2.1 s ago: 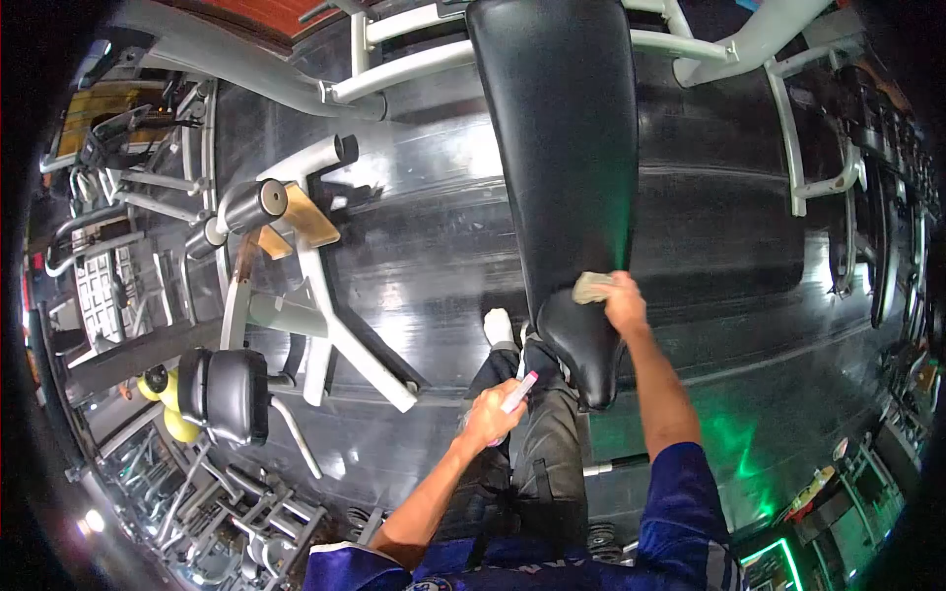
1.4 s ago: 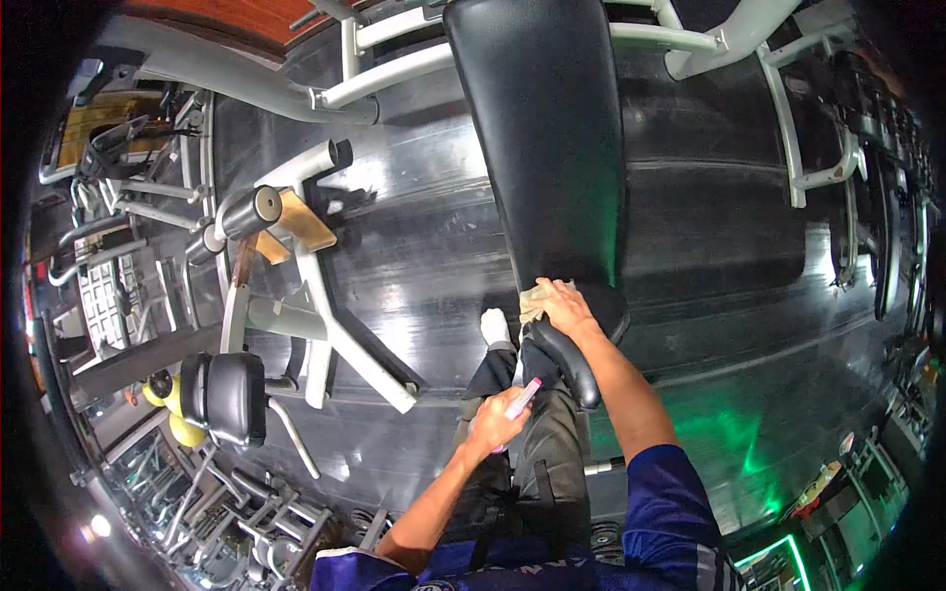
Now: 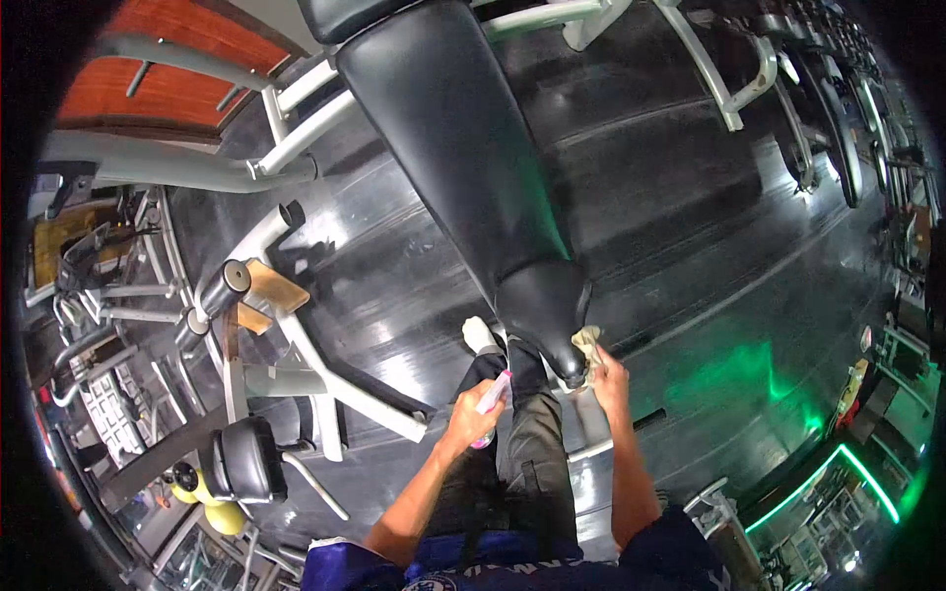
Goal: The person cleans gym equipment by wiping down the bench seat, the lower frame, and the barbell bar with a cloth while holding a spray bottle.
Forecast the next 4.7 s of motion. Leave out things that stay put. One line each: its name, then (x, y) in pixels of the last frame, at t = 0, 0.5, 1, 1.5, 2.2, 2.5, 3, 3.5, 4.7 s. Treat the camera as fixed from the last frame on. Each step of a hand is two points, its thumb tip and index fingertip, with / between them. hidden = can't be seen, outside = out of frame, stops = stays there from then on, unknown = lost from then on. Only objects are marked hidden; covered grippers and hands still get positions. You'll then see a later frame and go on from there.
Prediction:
beige cleaning cloth: (587, 349) (497, 330) (500, 282) (533, 346) (524, 289) (519, 275) (507, 318) (552, 299) (555, 288)
pink and white spray bottle: (489, 403) (459, 418) (441, 427) (451, 420) (462, 414) (463, 414) (466, 415) (465, 419) (456, 426)
left hand: (502, 399)/(502, 389) (473, 410)/(474, 403) (452, 418)/(451, 412) (462, 412)/(462, 406) (475, 406)/(474, 400) (474, 405)/(472, 400) (478, 406)/(476, 402) (477, 410)/(476, 404) (468, 420)/(467, 415)
right hand: (601, 369)/(597, 345) (524, 352)/(514, 326) (488, 309)/(488, 300) (535, 377)/(534, 370) (557, 295)/(536, 278) (534, 286)/(524, 276) (524, 320)/(506, 322) (579, 306)/(557, 294) (574, 297)/(561, 284)

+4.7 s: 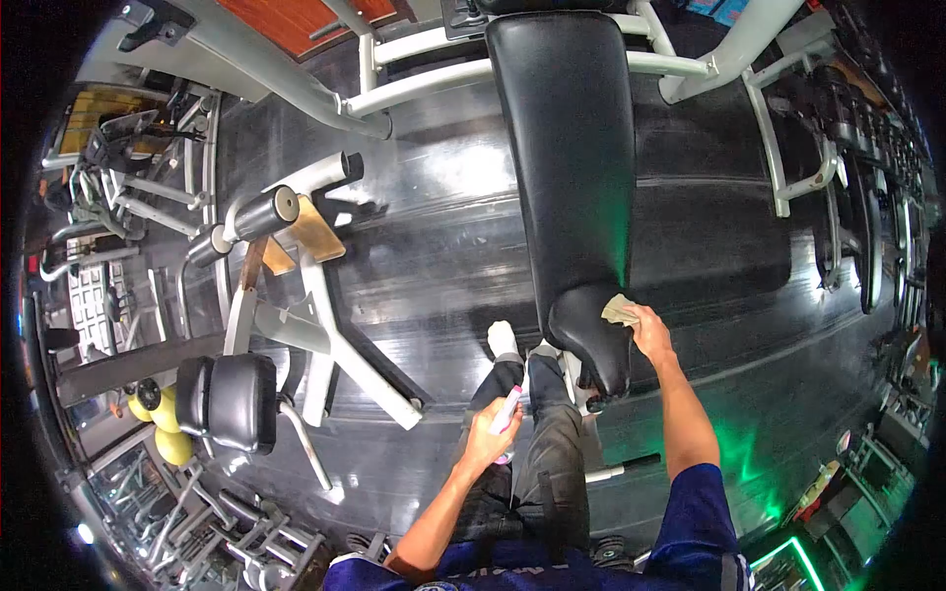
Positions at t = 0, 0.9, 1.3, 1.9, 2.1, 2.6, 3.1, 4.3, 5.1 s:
beige cleaning cloth: (619, 310) (597, 331) (606, 354) (638, 362) (641, 293) (622, 385) (566, 307) (630, 343) (595, 444)
pink and white spray bottle: (504, 418) (509, 413) (510, 404) (518, 401) (526, 402) (536, 407) (523, 409) (531, 416) (508, 463)
left hand: (518, 415)/(517, 409) (524, 409)/(522, 403) (526, 399)/(523, 393) (533, 398)/(531, 392) (539, 399)/(538, 391) (550, 405)/(549, 398) (536, 404)/(535, 399) (547, 414)/(544, 406) (521, 464)/(521, 455)
right hand: (634, 323)/(626, 309) (612, 348)/(604, 333) (624, 372)/(612, 355) (657, 379)/(653, 363) (653, 310)/(654, 292) (639, 402)/(636, 387) (573, 317)/(563, 306) (639, 367)/(639, 348) (594, 451)/(600, 439)

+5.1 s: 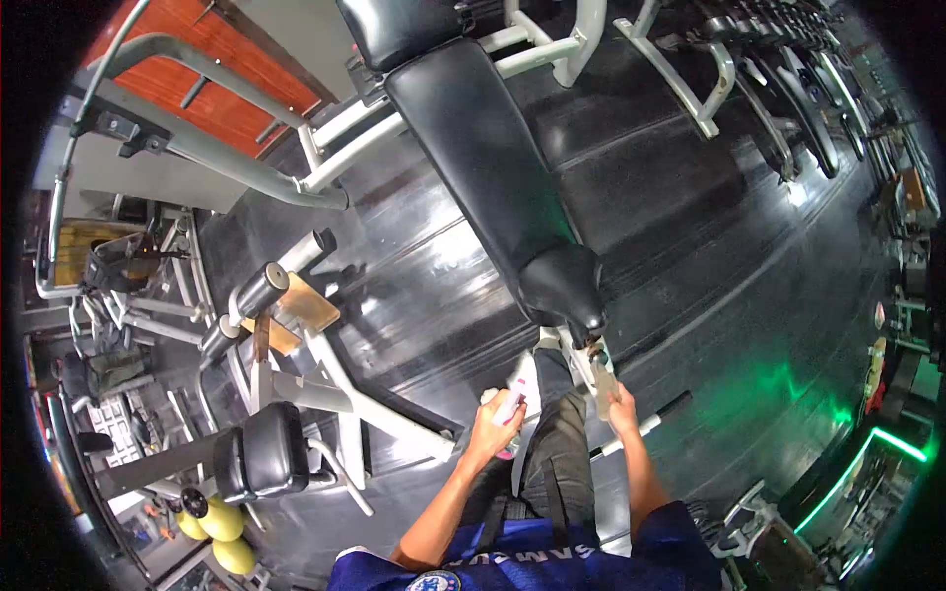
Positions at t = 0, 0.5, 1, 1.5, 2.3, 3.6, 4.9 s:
beige cleaning cloth: (603, 384) (602, 453) (617, 448) (683, 437) (662, 366) (565, 332) (562, 356)
pink and white spray bottle: (510, 409) (510, 469) (530, 469) (592, 456) (615, 433) (597, 458) (590, 459)
left hand: (522, 405)/(519, 398) (524, 468)/(520, 462) (546, 462)/(545, 452) (603, 440)/(599, 435) (619, 421)/(615, 419) (604, 452)/(602, 447) (597, 451)/(595, 447)
right hand: (604, 390)/(606, 379) (614, 457)/(606, 445) (632, 452)/(621, 440) (694, 437)/(684, 428) (667, 369)/(660, 362) (590, 333)/(570, 331) (584, 353)/(566, 350)

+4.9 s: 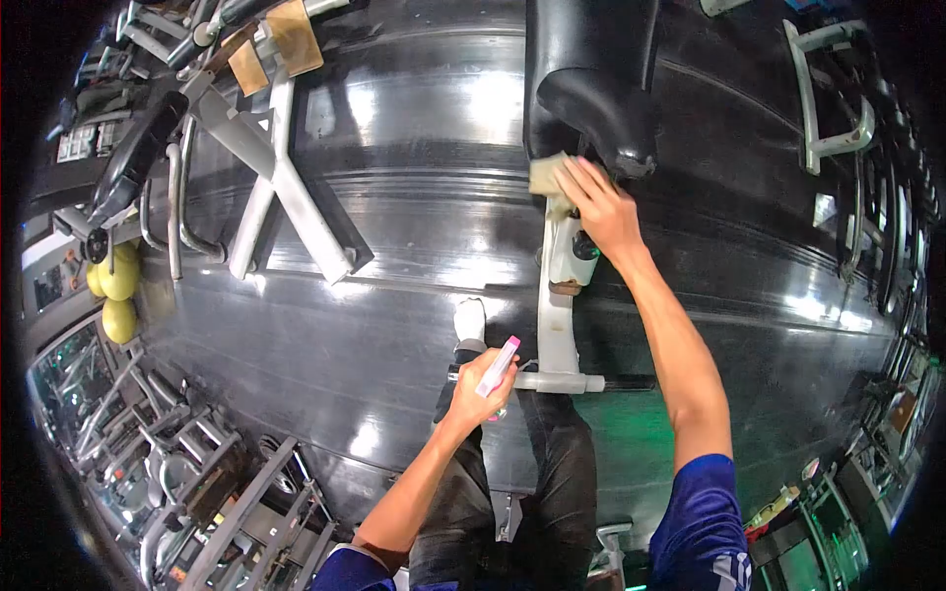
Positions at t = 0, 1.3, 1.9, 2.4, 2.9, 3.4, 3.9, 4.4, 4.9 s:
beige cleaning cloth: (551, 179) (551, 207) (568, 298) (634, 337) (596, 272) (530, 259) (593, 304) (589, 275) (606, 214)
pink and white spray bottle: (495, 374) (512, 387) (512, 383) (530, 372) (506, 388) (499, 392) stops
left hand: (513, 367)/(513, 358) (528, 384)/(527, 373) (529, 377)/(528, 369) (542, 372)/(544, 359) (516, 387)/(515, 376) (510, 390)/(508, 381) (501, 395)/(500, 384) (508, 391)/(505, 382) (509, 388)/(507, 379)
right hand: (587, 197)/(564, 172) (543, 226)/(544, 209) (580, 315)/(576, 296) (641, 345)/(641, 335) (581, 285)/(584, 261) (552, 279)/(546, 256) (599, 324)/(602, 311) (594, 301)/(590, 277) (617, 240)/(618, 218)

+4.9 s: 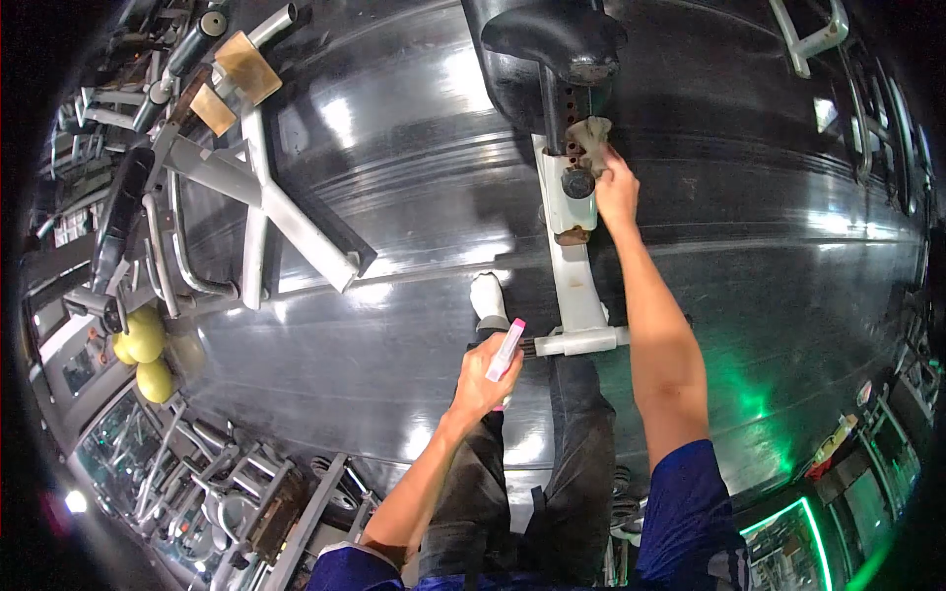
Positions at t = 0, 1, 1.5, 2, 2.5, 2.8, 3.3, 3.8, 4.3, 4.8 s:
beige cleaning cloth: (590, 143) (544, 145) (557, 222) (612, 204) (601, 288) (649, 358) (616, 381) (548, 356) (485, 358) (492, 360)
pink and white spray bottle: (504, 358) (459, 351) (465, 362) (501, 387) (534, 413) (551, 435) (515, 430) (495, 425) (461, 437) (451, 435)
left hand: (520, 353)/(516, 344) (475, 340)/(472, 330) (482, 353)/(480, 343) (518, 380)/(519, 370) (552, 401)/(549, 393) (566, 419)/(564, 414) (524, 416)/(521, 413) (503, 413)/(503, 408) (469, 425)/(469, 417) (459, 425)/(458, 417)
right hand: (609, 168)/(604, 144) (527, 189)/(531, 175) (532, 251)/(538, 248) (631, 232)/(625, 199) (612, 292)/(601, 274) (659, 363)/(655, 348) (625, 387)/(625, 372) (551, 363)/(553, 348) (496, 378)/(480, 363) (520, 374)/(495, 360)

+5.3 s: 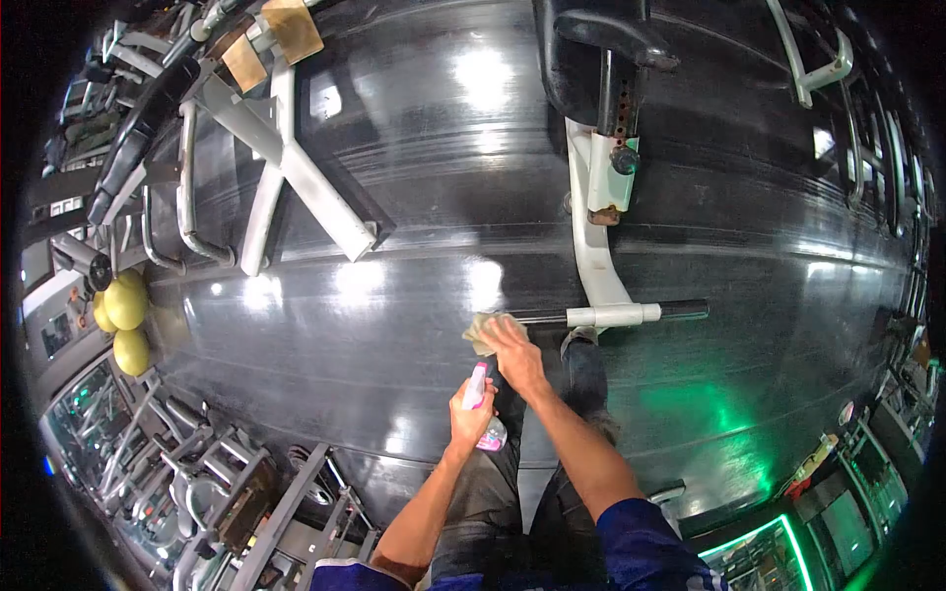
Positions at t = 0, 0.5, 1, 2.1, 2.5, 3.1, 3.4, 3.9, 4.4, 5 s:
beige cleaning cloth: (483, 331) (568, 343) (562, 325) (565, 339) (585, 291) (666, 357) (697, 328) (604, 329) (600, 302) (595, 306)
pink and white spray bottle: (480, 402) (476, 395) (482, 395) (537, 403) (536, 397) (585, 381) (603, 380) (554, 414) (573, 410) (575, 405)
left hand: (492, 386)/(491, 382) (487, 380)/(488, 376) (496, 382)/(493, 376) (549, 389)/(546, 381) (550, 384)/(547, 375) (595, 375)/(594, 368) (615, 376)/(611, 366) (566, 405)/(565, 398) (585, 405)/(583, 399) (588, 399)/(586, 394)
right hand: (503, 347)/(482, 329) (575, 345)/(576, 342) (574, 327)/(572, 315) (576, 325)/(570, 321) (597, 312)/(592, 292) (677, 367)/(677, 350) (700, 344)/(705, 326) (627, 347)/(610, 334) (617, 322)/(603, 305) (614, 323)/(601, 305)

